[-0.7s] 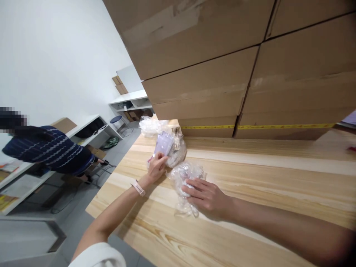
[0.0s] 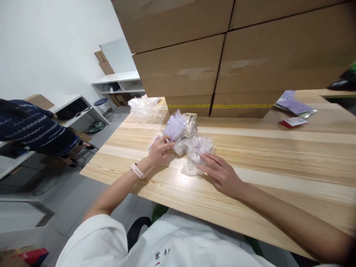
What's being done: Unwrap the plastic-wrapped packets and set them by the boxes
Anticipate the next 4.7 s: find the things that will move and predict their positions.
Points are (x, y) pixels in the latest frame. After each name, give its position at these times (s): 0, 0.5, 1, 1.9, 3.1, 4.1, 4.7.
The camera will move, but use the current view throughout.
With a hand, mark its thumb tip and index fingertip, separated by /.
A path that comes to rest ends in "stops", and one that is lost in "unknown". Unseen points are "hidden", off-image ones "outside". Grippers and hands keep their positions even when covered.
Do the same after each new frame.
clear plastic wrap: (196, 154) (200, 157) (225, 158) (265, 195) (282, 184) (274, 204) (254, 194)
small pink-purple packets: hidden hidden hidden (264, 172) (261, 159) (261, 159) (241, 156)
left hand: (168, 147)/(175, 145) (191, 151)/(209, 148) (222, 134)/(219, 140) (240, 191)/(244, 168) (218, 177)/(215, 184) (246, 187)/(238, 188) (228, 174)/(235, 174)
right hand: (207, 172)/(198, 167) (224, 164)/(220, 156) (255, 152)/(241, 142) (256, 163)/(255, 154) (352, 175)/(345, 174) outside (245, 159)/(242, 152)

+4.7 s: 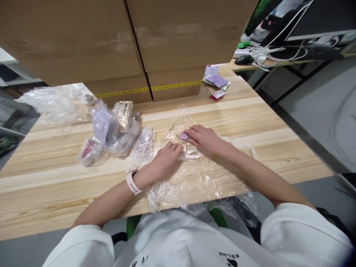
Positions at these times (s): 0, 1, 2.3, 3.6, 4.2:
clear plastic wrap: (197, 171) (197, 171) (197, 171) (197, 171) (188, 208)
small pink-purple packets: (184, 137) (185, 146) (241, 97) (208, 83) (208, 83)
left hand: (176, 158)/(181, 156) (181, 147)/(183, 146) (216, 138)/(222, 120) (201, 111)/(205, 108) (192, 221)/(192, 171)
right hand: (187, 140)/(184, 134) (190, 143)/(184, 132) (241, 99)/(247, 92) (252, 121)/(242, 119) (181, 214)/(167, 215)

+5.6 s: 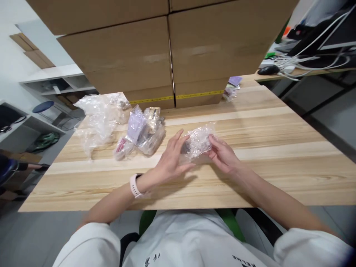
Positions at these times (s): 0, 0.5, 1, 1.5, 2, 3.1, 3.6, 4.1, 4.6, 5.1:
clear plastic wrap: (197, 143) (208, 145) (203, 151) (202, 147) (207, 138) (205, 140) (205, 140) (205, 140) (205, 140) (188, 152)
small dark silver packets: (195, 145) (208, 145) (198, 152) (204, 153) (205, 155) (211, 156) (208, 160) (224, 117) (234, 88) (229, 95)
left hand: (195, 164)/(192, 138) (199, 147)/(192, 147) (197, 135)/(190, 134) (198, 126)/(194, 128) (188, 119)/(186, 109) (205, 176)/(208, 143) (200, 175)/(198, 138) (194, 163)/(209, 153) (218, 185)/(234, 166) (185, 186)/(188, 153)
right hand: (207, 135)/(204, 136) (221, 136)/(217, 137) (232, 136)/(233, 129) (203, 159)/(204, 149) (220, 156)/(213, 152) (215, 152)/(211, 148) (205, 165)/(204, 156) unknown

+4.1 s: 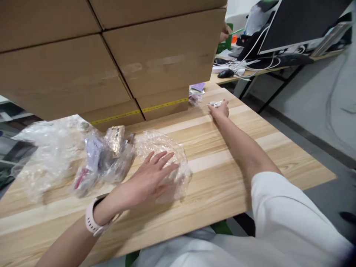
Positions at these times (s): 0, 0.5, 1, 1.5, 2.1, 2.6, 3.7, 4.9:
clear plastic wrap: (164, 159) (164, 159) (152, 177) outside (36, 166) (36, 166) hidden hidden
small dark silver packets: (192, 125) (198, 95) (195, 102) stops
clear plastic wrap: (83, 182) (83, 182) (83, 182) (83, 182) (83, 182) (89, 188) (172, 167) (183, 187)
red and white packets: (81, 179) (81, 179) (81, 179) (81, 179) (81, 179) (87, 187) (163, 168) (179, 187)
left hand: (165, 184)/(180, 169) (191, 206)/(204, 180) (162, 212)/(156, 176) outside (70, 176)/(68, 164) (80, 195)/(75, 175) (156, 156)/(159, 151) (147, 153)/(135, 140)

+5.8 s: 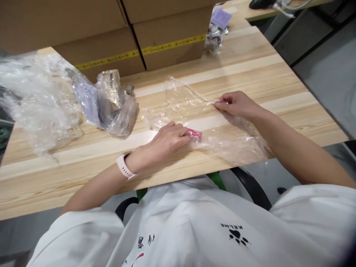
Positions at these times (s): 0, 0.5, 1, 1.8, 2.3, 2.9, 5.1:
clear plastic wrap: (209, 122) (199, 131) (189, 126) (189, 126) (189, 126) (189, 126) (43, 92)
red and white packets: (194, 134) (184, 139) (178, 143) (177, 138) (169, 141) (218, 53) (212, 38)
left hand: (185, 139)/(188, 143) (179, 136)/(192, 128) (168, 155)/(174, 157) (171, 179)/(175, 164) (162, 165)/(165, 168) (214, 84)/(211, 76) (66, 100)/(37, 92)
right hand: (212, 105)/(218, 109) (201, 126)/(200, 127) (195, 138)/(195, 132) (185, 138)/(177, 130) (171, 146)/(163, 140) (221, 55)/(225, 47) (167, 122)/(164, 121)

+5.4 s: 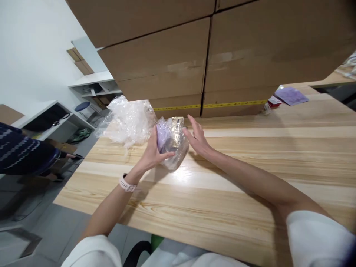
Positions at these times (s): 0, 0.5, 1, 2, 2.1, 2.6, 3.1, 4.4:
large purple packets: (163, 136) (149, 125) (224, 159) (250, 192) (251, 189) (256, 194) (252, 204) (263, 206)
clear plastic wrap: (163, 133) (150, 122) (245, 198) (278, 183) (281, 186) (262, 189) (247, 202) (233, 180)
left hand: (173, 152)/(154, 124) (155, 135)/(160, 121) (220, 143)/(233, 150) (237, 197)/(240, 178) (233, 190)/(236, 172) (231, 185)/(241, 169) (244, 192)/(244, 180) (223, 142)/(225, 143)
right hand: (183, 132)/(186, 118) (213, 151)/(211, 130) (265, 210)/(256, 206) (322, 172)/(319, 181) (343, 179)/(335, 185) (301, 195)/(296, 177) (267, 201)/(254, 192) (266, 208)/(257, 194)

